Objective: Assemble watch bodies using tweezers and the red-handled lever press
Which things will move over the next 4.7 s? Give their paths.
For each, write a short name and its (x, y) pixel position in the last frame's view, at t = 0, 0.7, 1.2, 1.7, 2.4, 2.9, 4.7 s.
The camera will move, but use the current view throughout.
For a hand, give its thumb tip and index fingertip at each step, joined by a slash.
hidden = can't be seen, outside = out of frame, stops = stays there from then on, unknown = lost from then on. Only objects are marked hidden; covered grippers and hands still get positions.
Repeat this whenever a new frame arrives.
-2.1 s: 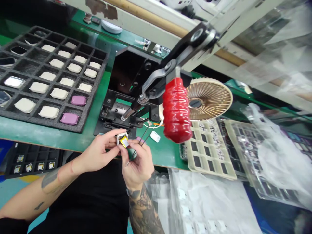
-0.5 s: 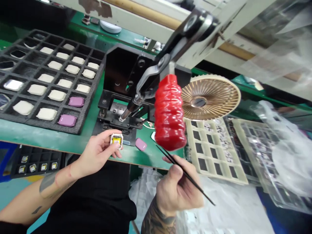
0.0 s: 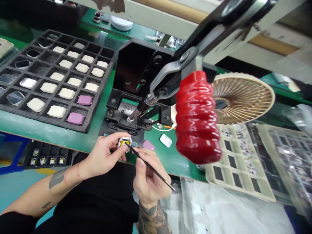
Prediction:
black tweezers: (152, 168) (157, 158) (202, 112) (180, 150) stops
cream watch body: (125, 143) (124, 142) (123, 145) (127, 151) (125, 148) (131, 153) (118, 148)
left hand: (128, 148)/(132, 138) (127, 147)/(130, 134) (126, 147)/(125, 141) (132, 155)/(129, 147) (127, 153)/(126, 142) (134, 157)/(136, 155) (122, 151)/(120, 145)
right hand: (137, 158)/(138, 154) (150, 156)/(151, 153) (214, 121)/(209, 112) (198, 158)/(205, 150) (260, 164)/(252, 155) (210, 155)/(218, 155) (127, 156)/(124, 143)

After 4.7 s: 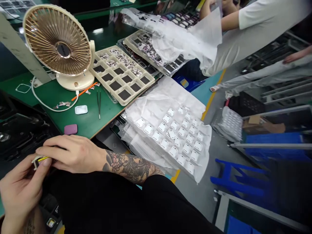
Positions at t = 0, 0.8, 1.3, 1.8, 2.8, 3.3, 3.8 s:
cream watch body: (42, 161) (42, 160) (43, 157) (44, 154) (37, 149) (38, 146) (23, 171)
cream watch back cover: (140, 123) (144, 122) (146, 122) (147, 118) (35, 148) (36, 146) (23, 170)
right hand: (52, 157)/(41, 152) (130, 120)/(126, 113) (144, 126)/(139, 122) (146, 117)/(139, 114) (47, 145)/(35, 139) unknown

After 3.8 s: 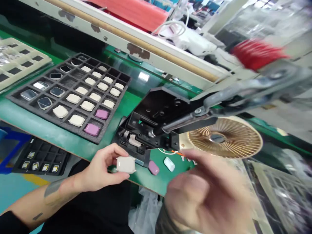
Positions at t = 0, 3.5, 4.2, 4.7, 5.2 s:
black tweezers: hidden (166, 185) (162, 184) (159, 187) (171, 186)
cream watch body: (57, 92) hidden (133, 161) (133, 161) (136, 160)

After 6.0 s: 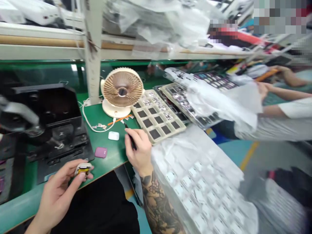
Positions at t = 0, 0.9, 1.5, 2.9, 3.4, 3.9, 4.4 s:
black tweezers: (131, 138) (123, 137) stops
cream watch body: (84, 170) (84, 168) (87, 168) hidden hidden (81, 165) (64, 165)
cream watch back cover: hidden hidden hidden hidden (198, 171) (147, 167) (73, 166)
left hand: (83, 172)/(85, 162) (84, 172)/(81, 162) (90, 170)/(96, 163) unknown
right hand: (125, 137)/(123, 130) (172, 112)/(170, 111) (99, 157)/(95, 157) (159, 168)/(157, 161) (194, 165)/(197, 165) (149, 166)/(149, 160) (77, 169)/(69, 164)

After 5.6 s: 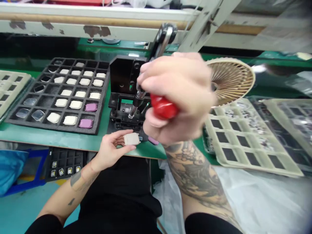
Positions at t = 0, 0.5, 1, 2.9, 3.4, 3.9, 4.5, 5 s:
black tweezers: (181, 138) (181, 138) (181, 138) (181, 138) (187, 139) (194, 140) (180, 156) (155, 142)
red-handled press lever: hidden outside outside hidden (179, 103) stops
cream watch body: hidden hidden (143, 135) (53, 89) stops
cream watch body: (132, 139) (119, 142) (133, 129) (134, 124) hidden hidden hidden hidden
cream watch body: (38, 115) (38, 115) (38, 115) hidden hidden (120, 140) (132, 135) (126, 135)
cream watch back cover: (132, 138) (114, 139) hidden hidden hidden hidden hidden hidden
left hand: (136, 146)/(132, 132) (114, 143)/(116, 131) (121, 129)/(127, 123) unknown

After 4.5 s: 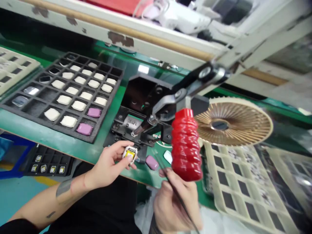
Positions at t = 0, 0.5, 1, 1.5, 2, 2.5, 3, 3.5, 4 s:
black tweezers: (179, 196) (154, 169) (152, 165) (160, 171) (209, 144) (184, 171) (184, 171) (184, 171) hidden
cream watch body: (130, 154) (123, 152) (124, 155) (124, 150) (133, 158) (142, 167) (144, 168) (136, 169) (137, 169)
left hand: (135, 159)/(135, 147) (128, 157)/(130, 145) (126, 158)/(130, 146) (125, 155)/(127, 143) (122, 159)/(124, 149) (133, 164)/(131, 155) (133, 164)/(130, 152) (134, 169)/(133, 161) (140, 174)/(140, 177)
right hand: (162, 176)/(165, 172) (141, 160)/(141, 160) (141, 161)/(141, 157) (152, 169)/(150, 166) (206, 145)/(207, 137) (246, 188)/(234, 172) (228, 151)/(237, 152) (276, 171)/(260, 163) (143, 170)/(145, 166)

